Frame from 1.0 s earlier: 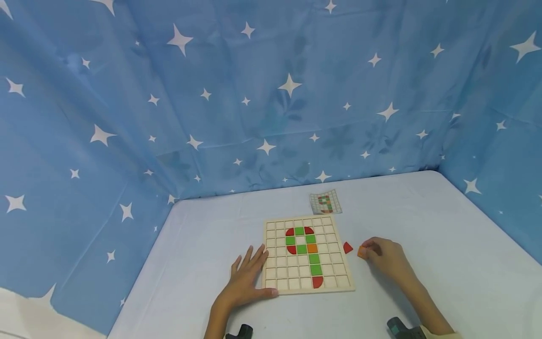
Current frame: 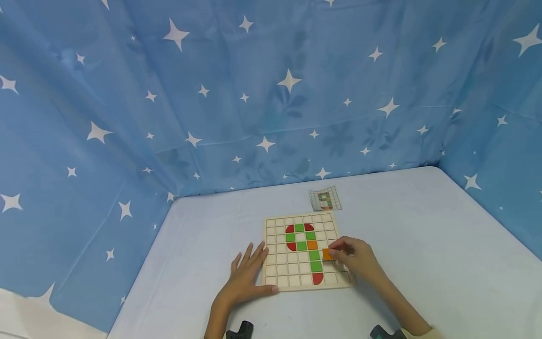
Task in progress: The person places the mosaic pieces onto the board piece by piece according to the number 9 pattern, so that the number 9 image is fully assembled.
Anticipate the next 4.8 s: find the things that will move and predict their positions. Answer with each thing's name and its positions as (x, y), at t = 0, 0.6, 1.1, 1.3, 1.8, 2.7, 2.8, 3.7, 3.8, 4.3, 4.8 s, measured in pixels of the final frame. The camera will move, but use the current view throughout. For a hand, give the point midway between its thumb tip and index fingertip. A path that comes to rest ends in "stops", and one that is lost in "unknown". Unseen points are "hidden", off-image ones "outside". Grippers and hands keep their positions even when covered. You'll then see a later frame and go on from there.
orange square mosaic tile: (328, 254) (305, 269) (305, 275) stops
red quarter-circle mosaic tile: (348, 244) (348, 244) (348, 244) (348, 244) (348, 244) (348, 244) (348, 244) (347, 243) (347, 243) (353, 246) (360, 249)
right hand: (333, 253) (311, 268) (310, 273) (311, 274) (308, 279) (309, 273) (313, 265) (351, 247) (350, 246) (356, 251) (362, 255)

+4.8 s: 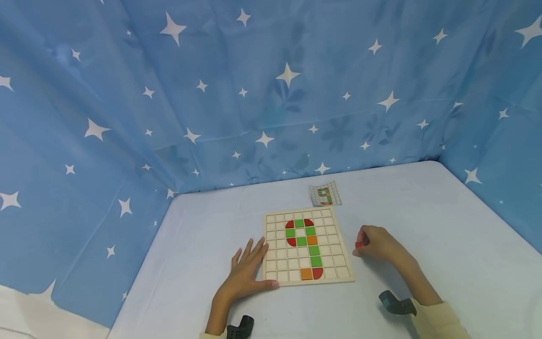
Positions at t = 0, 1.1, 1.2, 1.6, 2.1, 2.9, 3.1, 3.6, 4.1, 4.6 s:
red quarter-circle mosaic tile: (360, 244) (331, 240) (328, 241) (313, 246) (299, 256) (293, 272) stops
right hand: (362, 250) (333, 237) (330, 236) (316, 244) (305, 254) (300, 268) (299, 269) stops

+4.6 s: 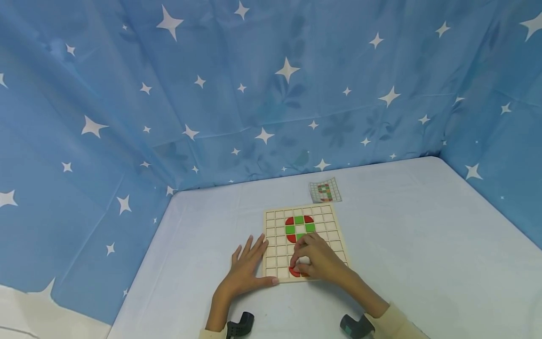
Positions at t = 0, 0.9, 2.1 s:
right hand: (298, 269) (296, 271) (308, 249)

